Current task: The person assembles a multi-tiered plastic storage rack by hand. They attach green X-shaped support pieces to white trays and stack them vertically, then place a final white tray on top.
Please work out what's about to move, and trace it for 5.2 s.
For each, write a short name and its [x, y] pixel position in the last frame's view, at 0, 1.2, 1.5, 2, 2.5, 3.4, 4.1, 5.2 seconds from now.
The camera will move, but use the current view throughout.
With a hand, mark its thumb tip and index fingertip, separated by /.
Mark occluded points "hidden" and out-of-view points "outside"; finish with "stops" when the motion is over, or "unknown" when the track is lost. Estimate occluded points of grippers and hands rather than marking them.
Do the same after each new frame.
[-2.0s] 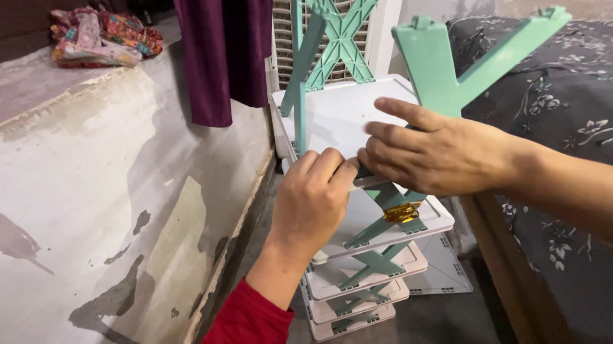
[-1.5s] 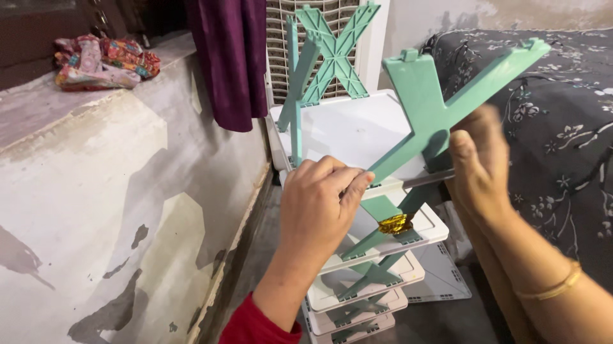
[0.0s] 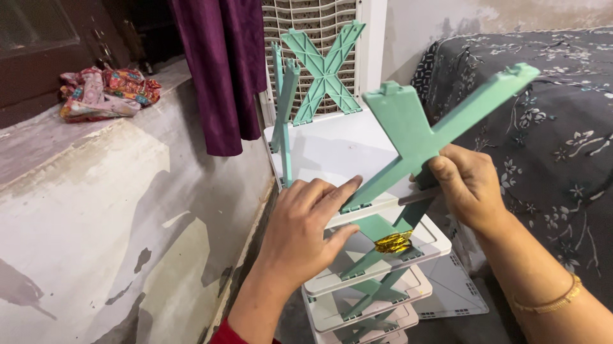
green X-shaped support piece: [420, 151] [417, 140] [420, 139] [409, 128] [408, 126] [405, 139] [411, 144] [395, 139]
left hand: [358, 233]/[358, 180] [335, 209]/[358, 177] [338, 205]/[352, 178] [334, 206]/[335, 206] [338, 208]/[332, 217] [366, 196]/[357, 191] [366, 193]/[357, 191] [395, 213]/[401, 193]
right hand: [434, 160]/[419, 166] [392, 208]/[383, 181] [386, 195]/[361, 162] [370, 195]/[365, 182] [375, 197]/[374, 185] [419, 158]/[419, 161] [427, 158]/[420, 166] [485, 124]/[465, 132]

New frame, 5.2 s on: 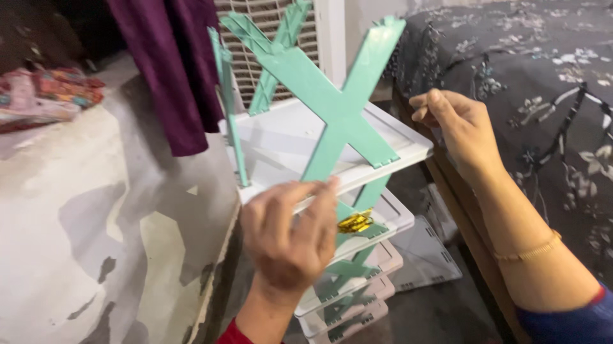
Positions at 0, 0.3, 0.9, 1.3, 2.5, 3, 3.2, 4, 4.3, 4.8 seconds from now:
green X-shaped support piece: [341, 113] [341, 113] [341, 113] [341, 113] [341, 113] [341, 113] [341, 113] [341, 113] [332, 155] [280, 110]
white square plastic tray: [421, 258] [421, 258] [421, 258] [416, 266] [426, 255] [434, 242] [430, 266] [423, 278] [424, 262] [445, 169]
white and green tiered rack: [340, 225] [340, 225] [340, 225] [340, 225] [340, 225] [340, 225] [340, 225] [340, 225] [343, 245] [316, 236]
left hand: [332, 199]/[334, 179] [416, 265]/[434, 246] [419, 299]/[428, 275] [436, 337]/[443, 313] [420, 305]/[425, 276] [440, 323]/[435, 276] [435, 318]/[430, 273] [361, 250]/[336, 239] [371, 239]/[357, 229] [306, 223]/[307, 247]
right hand: [429, 98]/[413, 107] [407, 181]/[409, 187] [409, 293]/[408, 293] [408, 319]/[403, 316] [415, 297]/[409, 291] [417, 242]/[422, 235] [419, 242]/[428, 243] [396, 250]/[407, 245] [406, 219]/[413, 211] [466, 124]/[471, 114]

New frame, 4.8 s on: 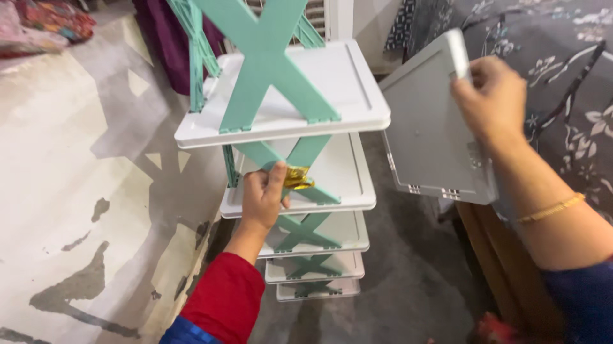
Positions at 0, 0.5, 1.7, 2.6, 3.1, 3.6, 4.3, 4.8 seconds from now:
green X-shaped support piece: [262, 50] [267, 71] [223, 96] outside stops
white square plastic tray: [433, 129] outside outside outside outside outside outside outside
white and green tiered rack: [299, 182] [302, 194] [320, 193] [242, 162] stops
left hand: [282, 163]/[286, 188] [268, 152]/[260, 146] [223, 125]/[242, 112] [184, 33]/[225, 27] [142, 12]/[188, 16] outside outside outside
right hand: [459, 81]/[468, 72] outside outside outside outside/[391, 14] outside outside outside

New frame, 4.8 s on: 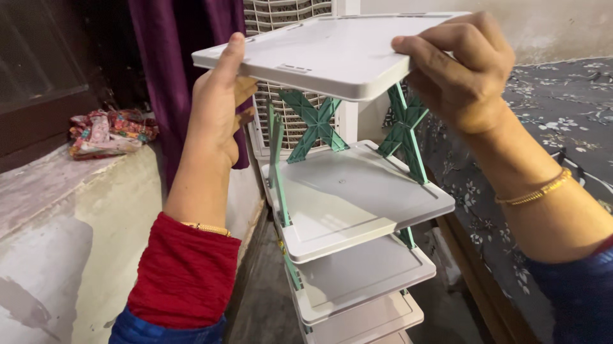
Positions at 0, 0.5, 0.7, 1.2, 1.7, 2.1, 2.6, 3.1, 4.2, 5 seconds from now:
green X-shaped support piece: [275, 162] [275, 162] [275, 162] [251, 164] [254, 180] [269, 175] [305, 164] [323, 159] [317, 164] [313, 160]
white square plastic tray: [330, 40] [346, 62] [347, 68] [362, 67] [334, 62] [325, 67] [366, 63] [371, 62] [355, 68] [354, 70]
white and green tiered rack: [354, 263] [354, 263] [354, 263] [354, 263] [343, 262] [343, 262] [352, 253] [373, 250] [376, 249] [371, 248]
left hand: [235, 42]/[246, 63] [265, 49]/[272, 79] [252, 52]/[270, 78] [281, 118]/[288, 103] [319, 132]/[297, 114] [350, 152]/[315, 133] [364, 149]/[323, 133] [370, 160]/[332, 137] [374, 167]/[345, 140] [370, 157]/[328, 117]
right hand: [412, 56]/[402, 41] [382, 113]/[373, 100] [365, 118]/[356, 104] [372, 108]/[364, 76] [374, 99]/[348, 92] [367, 120]/[375, 109] [404, 126]/[409, 116] [412, 125]/[412, 117] [414, 126]/[412, 113] [410, 128]/[404, 119]

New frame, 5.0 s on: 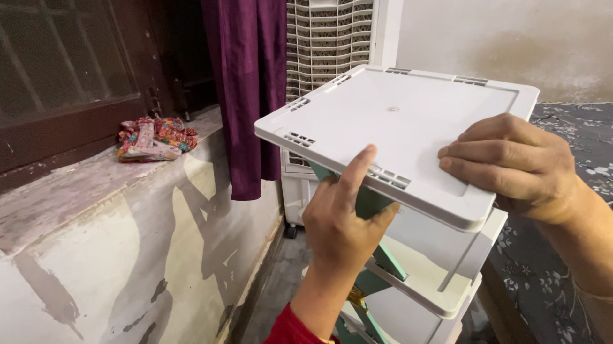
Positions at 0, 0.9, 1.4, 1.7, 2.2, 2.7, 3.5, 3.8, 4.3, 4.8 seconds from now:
green X-shaped support piece: [364, 212] [367, 214] [368, 217] [368, 217] [368, 220] [371, 221] [358, 220] [353, 221] [364, 221] [375, 249]
white square plastic tray: [393, 109] [381, 120] [381, 113] [379, 126] [389, 127] [395, 118] [393, 126] [384, 132] [401, 125] [385, 141]
white and green tiered rack: [402, 301] [393, 292] [387, 300] [385, 300] [388, 308] [384, 304] [382, 307] [376, 307] [375, 304] [386, 309]
left hand: [402, 197]/[364, 155] [408, 171]/[380, 147] [431, 177]/[384, 151] [428, 179]/[387, 160] [426, 212]/[375, 145] [425, 183]/[373, 143] [407, 176]/[386, 161] [408, 176]/[382, 169] [410, 177]/[385, 171] [406, 199]/[373, 182]
right hand: [449, 173]/[444, 164] [402, 193]/[412, 152] [405, 190]/[406, 161] [411, 193]/[410, 169] [425, 190]/[423, 168] [401, 209]/[424, 163] [386, 212]/[408, 177] [384, 215]/[401, 186] [392, 218]/[411, 189] [495, 264]/[516, 239]

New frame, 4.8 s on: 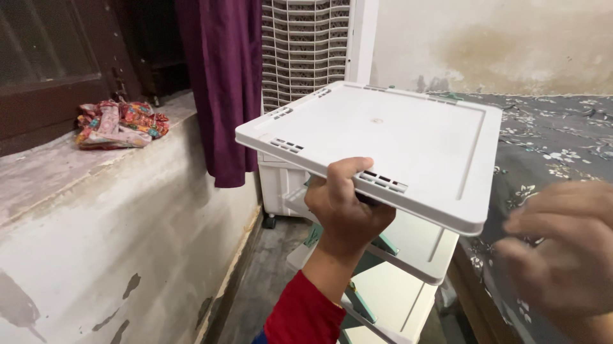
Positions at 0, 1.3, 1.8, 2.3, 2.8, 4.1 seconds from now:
green X-shaped support piece: [369, 229] [320, 133] [318, 136] [305, 164] [309, 156] [319, 163]
white square plastic tray: [376, 120] [374, 104] [383, 129] [375, 113] [382, 118] [389, 125]
white and green tiered rack: [383, 287] [300, 127] [304, 136] [301, 162] stops
left hand: [399, 177]/[364, 163] [348, 130]/[316, 109] [348, 152]/[311, 116] [307, 156]/[329, 184] [336, 127]/[344, 166] [348, 144]/[350, 173]
right hand: [482, 236]/[499, 212] [371, 173]/[369, 169] [371, 177]/[362, 181] [373, 161]/[362, 162] [378, 173]/[364, 173] [385, 164]/[375, 175]

